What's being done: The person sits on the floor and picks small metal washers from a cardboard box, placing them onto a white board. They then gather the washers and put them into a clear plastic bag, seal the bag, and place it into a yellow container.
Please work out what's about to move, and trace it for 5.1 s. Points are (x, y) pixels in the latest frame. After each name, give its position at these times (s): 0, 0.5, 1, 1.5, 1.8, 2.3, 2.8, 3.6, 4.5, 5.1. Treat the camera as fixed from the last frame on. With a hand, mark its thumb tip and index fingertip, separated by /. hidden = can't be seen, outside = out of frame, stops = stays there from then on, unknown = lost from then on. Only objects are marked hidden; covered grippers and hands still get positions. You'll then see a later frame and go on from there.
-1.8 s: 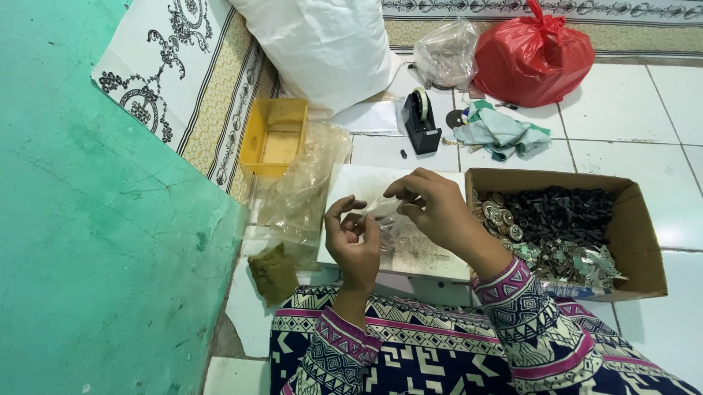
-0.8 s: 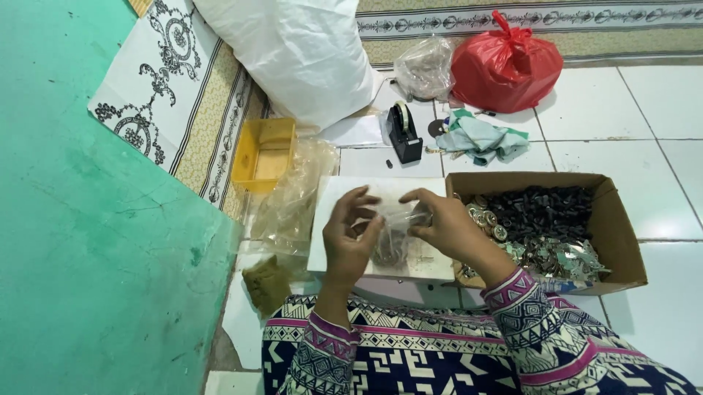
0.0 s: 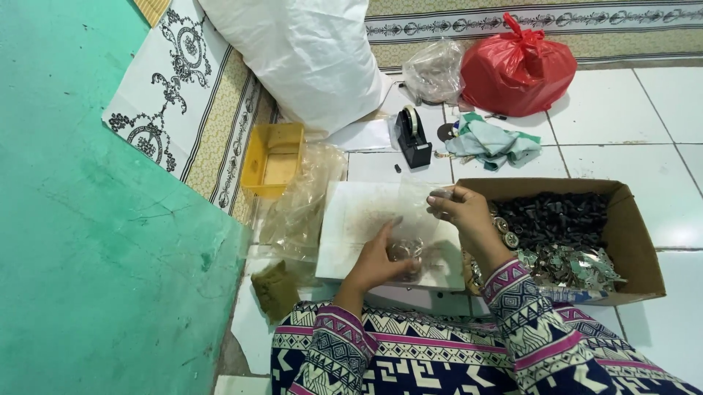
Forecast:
small clear plastic bag of metal washers: (409, 244) (409, 244) (405, 249) (405, 247) (405, 248) (404, 251) (404, 254) (404, 258) stops
left hand: (420, 270)/(400, 218) (420, 276)/(391, 220) (404, 221)/(373, 196) (397, 215)/(374, 191) (397, 213)/(376, 190) (388, 219)/(387, 196) (396, 212)/(383, 196) (390, 234)/(393, 228) (401, 241)/(392, 224) (401, 242)/(395, 225)
right hand: (426, 201)/(430, 195) (415, 200)/(419, 196) (409, 201)/(415, 186) (414, 206)/(418, 198) (411, 213)/(417, 194) (437, 203)/(424, 197) (407, 226)/(410, 214) (422, 232)/(413, 232) (415, 238)/(413, 233) (427, 139)/(430, 143)

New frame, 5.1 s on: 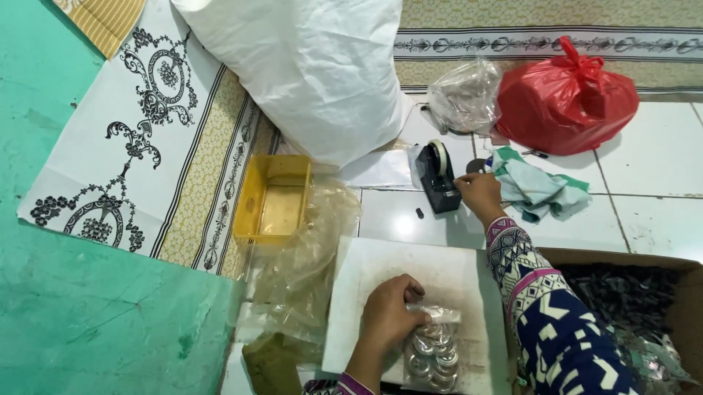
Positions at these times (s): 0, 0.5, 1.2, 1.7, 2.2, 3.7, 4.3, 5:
small clear plastic bag of metal washers: (432, 349) (434, 349) (432, 348) (434, 347) (435, 347) (432, 347) (441, 337) (435, 333)
left hand: (429, 321)/(421, 297) (432, 321)/(423, 296) (432, 320)/(422, 296) (429, 320)/(423, 294) (431, 316)/(425, 291) (430, 311)/(423, 290) (442, 303)/(437, 294) (421, 334)/(400, 315)
right hand: (456, 179)/(458, 182) (450, 183)/(468, 183) (453, 203)/(467, 205) (444, 205)/(447, 205) (450, 324)/(444, 328) (433, 316)/(450, 297) (434, 359)/(454, 327) (470, 316)/(471, 305)

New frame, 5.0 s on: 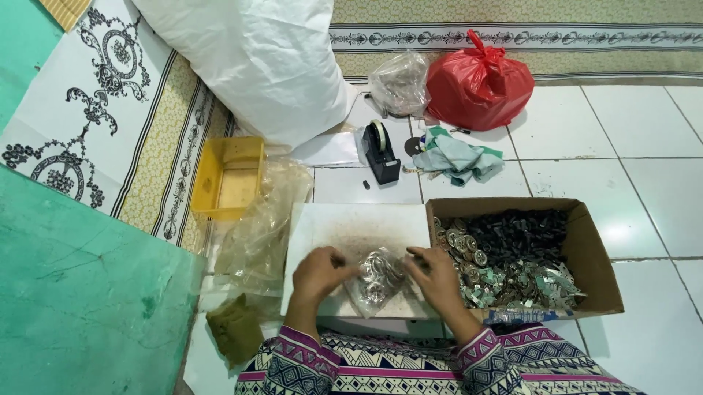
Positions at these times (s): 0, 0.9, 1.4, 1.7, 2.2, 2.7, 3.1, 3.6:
small clear plastic bag of metal washers: (378, 279) (351, 254) (249, 225) (211, 221) (220, 220) (237, 243) (230, 248) (223, 249)
large crumpled yellowish plastic bag: (259, 230) (259, 230) (259, 230) (259, 230) (268, 223) (279, 221) (285, 225) (285, 225)
left hand: (363, 276)/(347, 267) (340, 242)/(318, 211) (208, 230)/(199, 232) (187, 244)/(180, 240) (242, 260)/(246, 253) (274, 278)/(271, 281) (238, 280)/(224, 255) (236, 268)/(226, 247)
right hand: (407, 264)/(408, 255) (371, 251)/(365, 243) (261, 222)/(261, 219) (220, 214)/(222, 212) (225, 213)/(229, 212) (232, 241)/(246, 232) (238, 253)/(238, 253) (241, 254)/(232, 246)

